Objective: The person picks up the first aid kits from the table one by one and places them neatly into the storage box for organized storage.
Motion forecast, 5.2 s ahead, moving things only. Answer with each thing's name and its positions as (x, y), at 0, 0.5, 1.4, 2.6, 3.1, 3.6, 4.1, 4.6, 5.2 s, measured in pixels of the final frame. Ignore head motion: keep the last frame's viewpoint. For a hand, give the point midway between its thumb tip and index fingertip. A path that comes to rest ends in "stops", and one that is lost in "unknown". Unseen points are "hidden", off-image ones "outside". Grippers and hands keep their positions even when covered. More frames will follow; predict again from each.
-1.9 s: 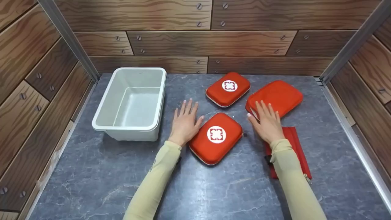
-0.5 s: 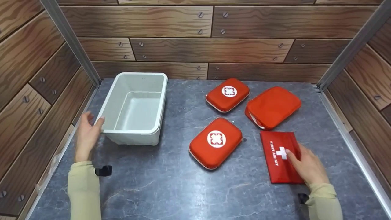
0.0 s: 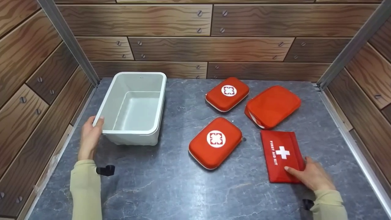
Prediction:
flat red first aid pouch with white cross: (283, 156) (283, 156) (283, 153) (282, 135) (273, 123) (255, 111) (244, 103) (228, 97) (204, 92)
right hand: (299, 164) (298, 166) (302, 161) (302, 143) (291, 132) (275, 121) (264, 113) (249, 107) (225, 100)

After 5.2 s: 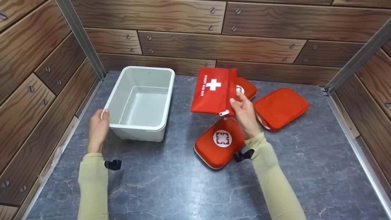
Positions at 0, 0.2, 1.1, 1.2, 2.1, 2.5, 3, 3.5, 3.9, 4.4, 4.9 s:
flat red first aid pouch with white cross: (214, 90) (208, 89) (170, 84) (165, 84) (142, 94) (140, 96) (142, 104) (147, 110) stops
right hand: (235, 100) (228, 98) (190, 92) (185, 92) (158, 98) (154, 99) (152, 103) (156, 98) (183, 98) (213, 100) (247, 104)

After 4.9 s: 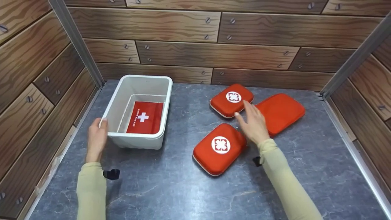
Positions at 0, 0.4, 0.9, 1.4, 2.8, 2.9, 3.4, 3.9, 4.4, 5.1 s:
soft orange-red bag with white handle: (278, 114) (278, 114) (277, 114) (277, 113) (278, 114) (278, 115) (277, 117) (273, 111) (261, 103) (247, 96)
right hand: (244, 110) (266, 116) (279, 120) (284, 124) (286, 127) (287, 127) (289, 128) (285, 122) (275, 115) (262, 108)

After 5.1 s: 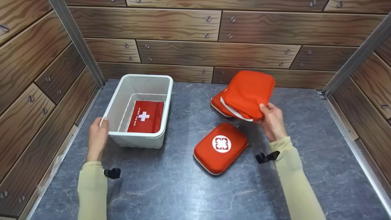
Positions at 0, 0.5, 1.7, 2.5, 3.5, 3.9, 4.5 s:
soft orange-red bag with white handle: (247, 95) (236, 93) (203, 88) (177, 87) (140, 91) (135, 96) (137, 108)
right hand: (263, 107) (253, 104) (221, 98) (196, 96) (160, 97) (154, 101) (150, 108)

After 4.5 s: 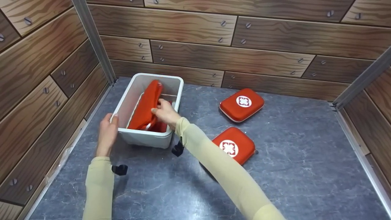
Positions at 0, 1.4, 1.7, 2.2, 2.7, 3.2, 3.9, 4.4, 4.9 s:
soft orange-red bag with white handle: (147, 106) (154, 114) stops
right hand: (160, 108) (226, 131) (238, 143) (244, 157) (243, 159) (248, 154) (242, 156) (241, 157) (250, 155)

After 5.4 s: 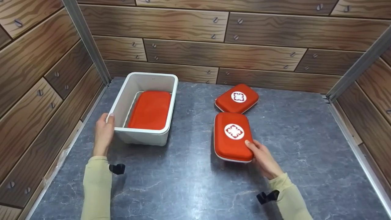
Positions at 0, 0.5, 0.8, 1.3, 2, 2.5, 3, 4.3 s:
larger red hard case with round white logo: (233, 137) (233, 124) (228, 115) (216, 103) (196, 92) (176, 89) (161, 86) (142, 97)
right hand: (249, 142) (248, 131) (244, 122) (232, 110) (213, 100) (195, 96) (180, 93) (157, 101)

